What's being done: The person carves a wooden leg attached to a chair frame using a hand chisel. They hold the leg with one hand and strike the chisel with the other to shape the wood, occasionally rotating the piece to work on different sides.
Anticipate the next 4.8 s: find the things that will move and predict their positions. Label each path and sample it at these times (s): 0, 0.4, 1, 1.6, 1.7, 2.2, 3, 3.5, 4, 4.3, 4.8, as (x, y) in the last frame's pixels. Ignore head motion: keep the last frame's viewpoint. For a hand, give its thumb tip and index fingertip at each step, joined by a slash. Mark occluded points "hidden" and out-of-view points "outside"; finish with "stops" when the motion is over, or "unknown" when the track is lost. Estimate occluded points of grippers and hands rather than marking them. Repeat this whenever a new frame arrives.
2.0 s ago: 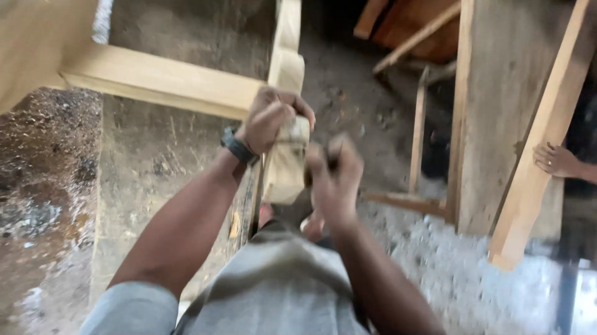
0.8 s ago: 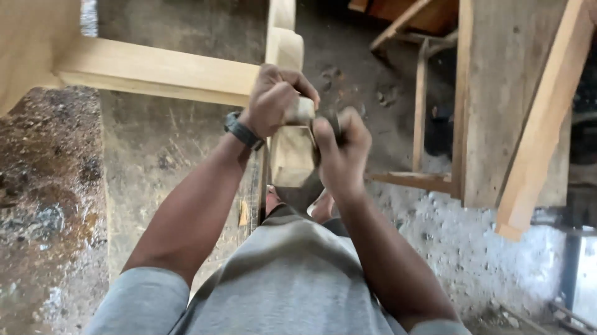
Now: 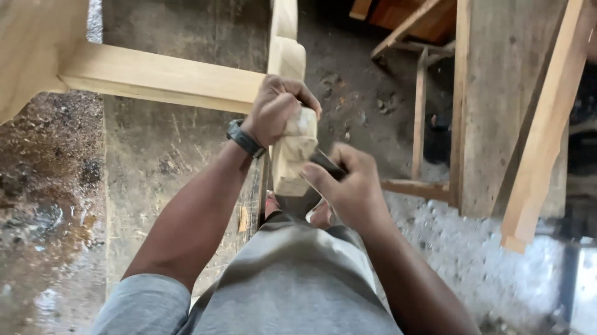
folded dark sandpaper: (326, 165) (326, 134) (325, 132) (314, 128) (313, 148) (301, 133) (287, 132) (292, 151) (308, 143) (317, 133) (305, 146)
left hand: (302, 107)/(324, 112) (302, 102)/(321, 111) (302, 99)/(323, 110) (304, 100)/(323, 112) (301, 102)/(321, 113) (303, 103)/(320, 114) (299, 98)/(318, 111) (301, 94)/(321, 112) (297, 96)/(315, 115) stops
right hand: (313, 162)/(334, 177) (306, 133)/(342, 150) (301, 131)/(337, 143) (294, 132)/(340, 145) (296, 159)/(336, 165) (282, 139)/(324, 148) (277, 143)/(307, 145) (280, 165)/(300, 175) (290, 146)/(317, 144) (298, 131)/(322, 139) (285, 165)/(314, 167)

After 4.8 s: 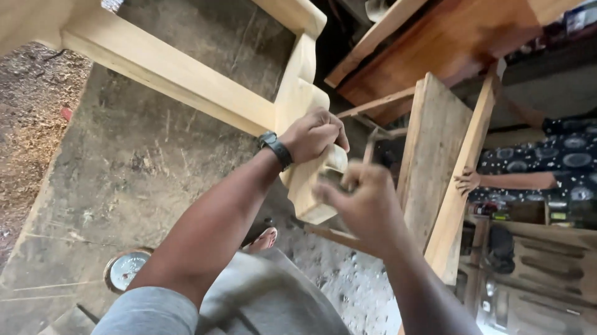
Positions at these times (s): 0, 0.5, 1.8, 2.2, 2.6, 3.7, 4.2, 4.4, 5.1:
folded dark sandpaper: (338, 181) (329, 183) (340, 169) (344, 174) (329, 185) (331, 177) (340, 170) (347, 188) (349, 182)
right hand: (312, 192)/(342, 201) (315, 195)/(339, 201) (319, 168)/(357, 182) (323, 169)/(351, 191) (312, 194)/(341, 206) (312, 180)/(343, 194) (320, 167)/(349, 184) (313, 188)/(347, 201) (334, 172)/(363, 195)

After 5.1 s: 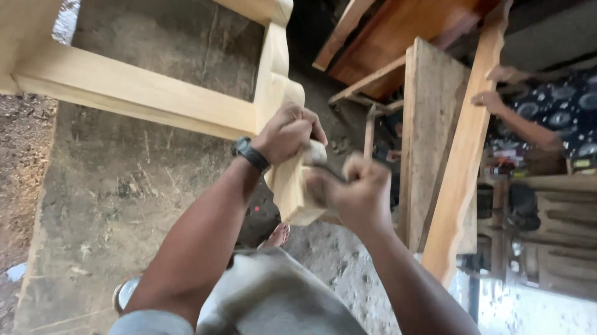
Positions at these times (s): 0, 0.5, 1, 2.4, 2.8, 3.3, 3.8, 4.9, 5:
folded dark sandpaper: (328, 177) (331, 188) (339, 167) (332, 181) (324, 165) (374, 147) (340, 181) (325, 172) (326, 184)
right hand: (311, 169)/(345, 188) (303, 198)/(343, 206) (316, 164)/(352, 187) (312, 181)/(348, 192) (302, 173)/(342, 182) (359, 157)/(377, 170) (322, 180)/(346, 194) (305, 174)/(342, 190) (306, 192)/(349, 203)

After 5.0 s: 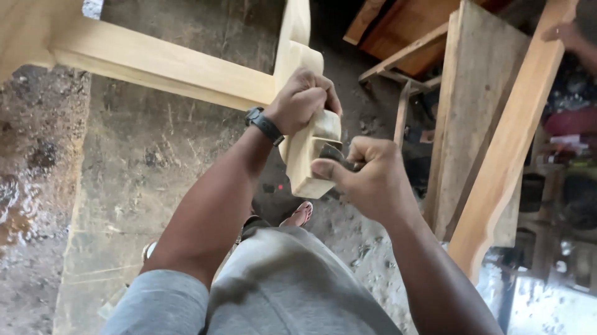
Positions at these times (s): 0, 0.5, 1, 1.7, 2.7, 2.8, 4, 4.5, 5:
folded dark sandpaper: (335, 155) (429, 129) (330, 132) (329, 159) (325, 151) (321, 130) (400, 151) (335, 197) (346, 179)
left hand: (323, 102)/(344, 114) (324, 95)/(341, 110) (319, 100)/(339, 113) (323, 95)/(341, 108) (323, 96)/(340, 112) (322, 98)/(337, 114) (331, 97)/(345, 113) (336, 94)/(342, 112) (330, 95)/(337, 113)
right hand: (314, 163)/(359, 177) (406, 135)/(423, 140) (313, 136)/(355, 152) (310, 160)/(340, 174) (297, 162)/(320, 168) (302, 132)/(328, 147) (385, 149)/(396, 156) (322, 207)/(326, 205) (341, 188)/(338, 185)

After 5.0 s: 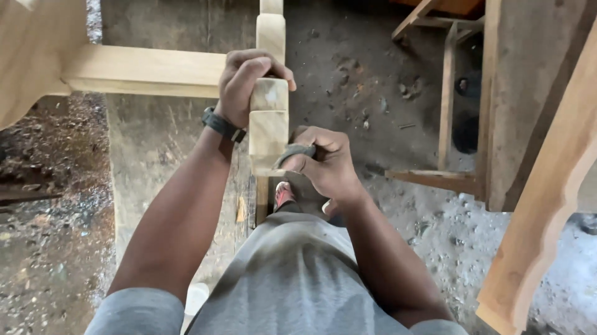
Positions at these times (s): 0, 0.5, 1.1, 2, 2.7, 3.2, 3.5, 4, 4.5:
folded dark sandpaper: (296, 153) (299, 165) (302, 160) (293, 168) (292, 207) (225, 212) (241, 183) (232, 180) (230, 179)
left hand: (270, 62)/(289, 81) (272, 65)/(288, 82) (268, 64)/(288, 83) (270, 66)/(287, 85) (275, 243)/(247, 212) (220, 234)/(211, 208) (242, 210)/(244, 182) (230, 198)/(231, 171) (229, 169)/(231, 167)
right hand: (286, 163)/(291, 161) (281, 171)/(291, 175) (286, 165)/(302, 173) (282, 178)/(300, 179) (296, 215)/(289, 202) (307, 181)/(296, 177) (224, 68)/(228, 69) (228, 71)/(227, 74) (223, 52)/(226, 61)

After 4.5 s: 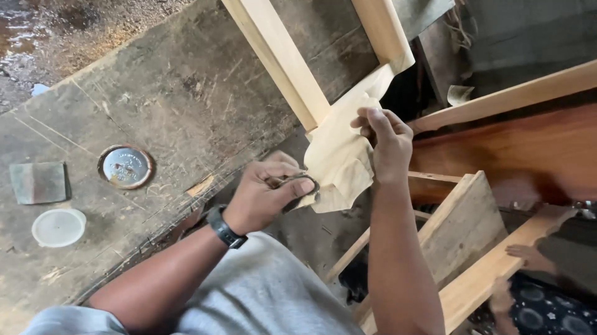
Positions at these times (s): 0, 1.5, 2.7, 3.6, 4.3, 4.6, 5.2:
folded dark sandpaper: (300, 186) (315, 191) (308, 184) (332, 178) (326, 184) (330, 187) (318, 193)
left hand: (312, 181)/(308, 179) (333, 189)/(324, 196) (325, 183)/(312, 182) (347, 180)/(332, 179) (339, 188)/(321, 182) (348, 188)/(329, 186) (329, 187)/(313, 190)
right hand: (373, 111)/(361, 112) (380, 114)/(371, 119) stops

